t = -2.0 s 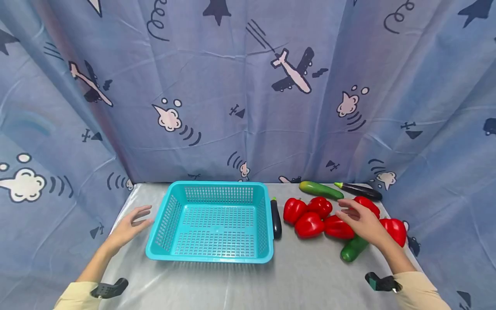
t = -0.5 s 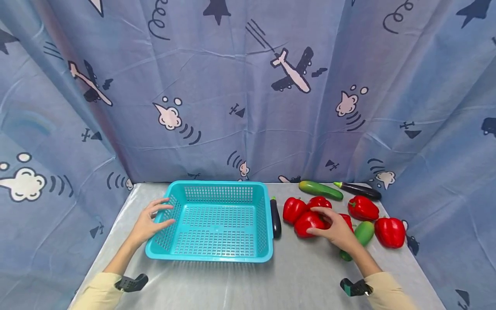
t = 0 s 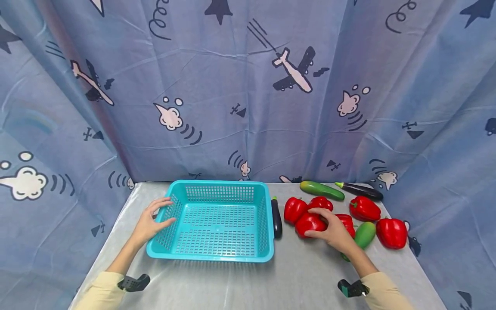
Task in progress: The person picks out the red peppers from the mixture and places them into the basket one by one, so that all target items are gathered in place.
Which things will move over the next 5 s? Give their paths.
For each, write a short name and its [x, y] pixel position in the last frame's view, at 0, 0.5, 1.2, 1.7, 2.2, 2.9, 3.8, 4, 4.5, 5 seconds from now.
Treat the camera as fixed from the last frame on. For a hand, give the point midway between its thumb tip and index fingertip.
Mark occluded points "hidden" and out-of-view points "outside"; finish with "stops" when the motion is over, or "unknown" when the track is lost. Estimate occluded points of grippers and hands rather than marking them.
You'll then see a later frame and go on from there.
red bell pepper: [310, 226] [310, 227] [309, 227] [311, 222] [311, 215] [303, 208] [272, 200] [266, 201] [250, 200] [238, 200]
right hand: [315, 221] [314, 223] [314, 224] [316, 220] [316, 211] [311, 201] [280, 193] [274, 192] [255, 190] [242, 191]

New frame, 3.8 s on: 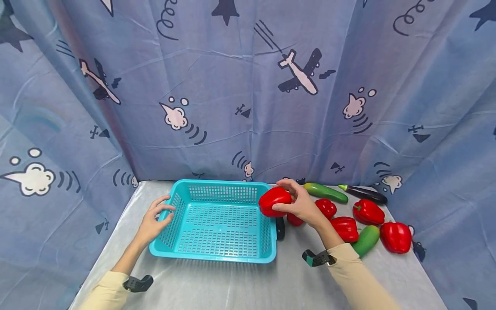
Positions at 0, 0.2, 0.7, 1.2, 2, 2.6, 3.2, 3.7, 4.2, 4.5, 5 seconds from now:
red bell pepper: [275, 201] [270, 202] [254, 201] [241, 200] [223, 204] [214, 210] [212, 209] stops
right hand: [284, 194] [278, 194] [259, 191] [245, 192] [228, 197] [221, 202] stops

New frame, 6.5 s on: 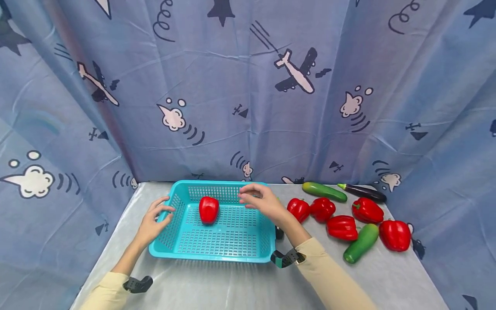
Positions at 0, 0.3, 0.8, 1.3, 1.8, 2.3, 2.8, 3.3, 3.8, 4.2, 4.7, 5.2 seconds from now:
right hand: [249, 194] [262, 199] [286, 205] [310, 205] [316, 204] [309, 200] [303, 198] [301, 199] [302, 203] stops

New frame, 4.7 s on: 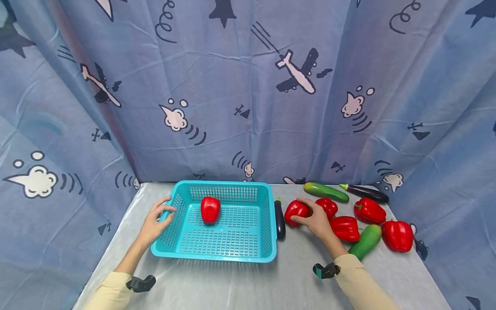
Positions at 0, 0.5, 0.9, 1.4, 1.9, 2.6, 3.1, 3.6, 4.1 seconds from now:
red bell pepper: [297, 213] [296, 213] [295, 212] [296, 210] [296, 210] [297, 207] [298, 205] [291, 200] [282, 202]
right hand: [303, 207] [303, 207] [302, 207] [304, 204] [306, 204] [310, 200] [311, 197] [304, 193] [295, 194]

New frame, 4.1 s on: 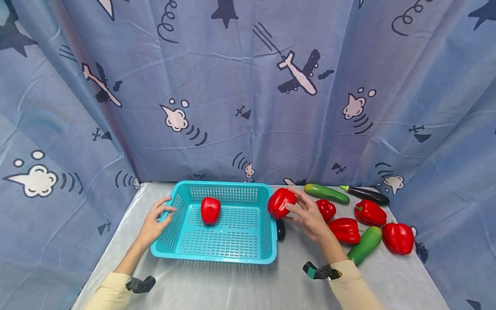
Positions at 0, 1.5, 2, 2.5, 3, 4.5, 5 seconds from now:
red bell pepper: [282, 203] [255, 194] [238, 199] [234, 203] [232, 207] [231, 211] [230, 212]
right hand: [296, 195] [265, 189] [247, 193] [244, 196] [242, 200] [240, 204] [243, 200]

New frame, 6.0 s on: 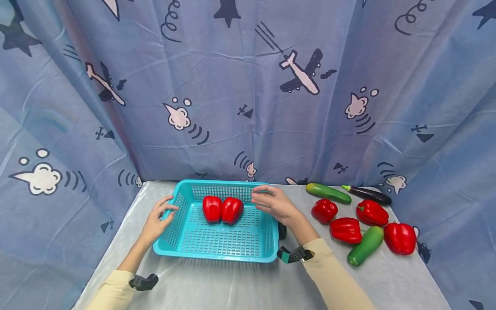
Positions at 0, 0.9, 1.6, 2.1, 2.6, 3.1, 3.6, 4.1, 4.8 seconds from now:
right hand: [261, 194] [287, 202] [318, 207] [340, 207] [346, 202] [345, 199] [340, 200] [334, 203] [335, 204]

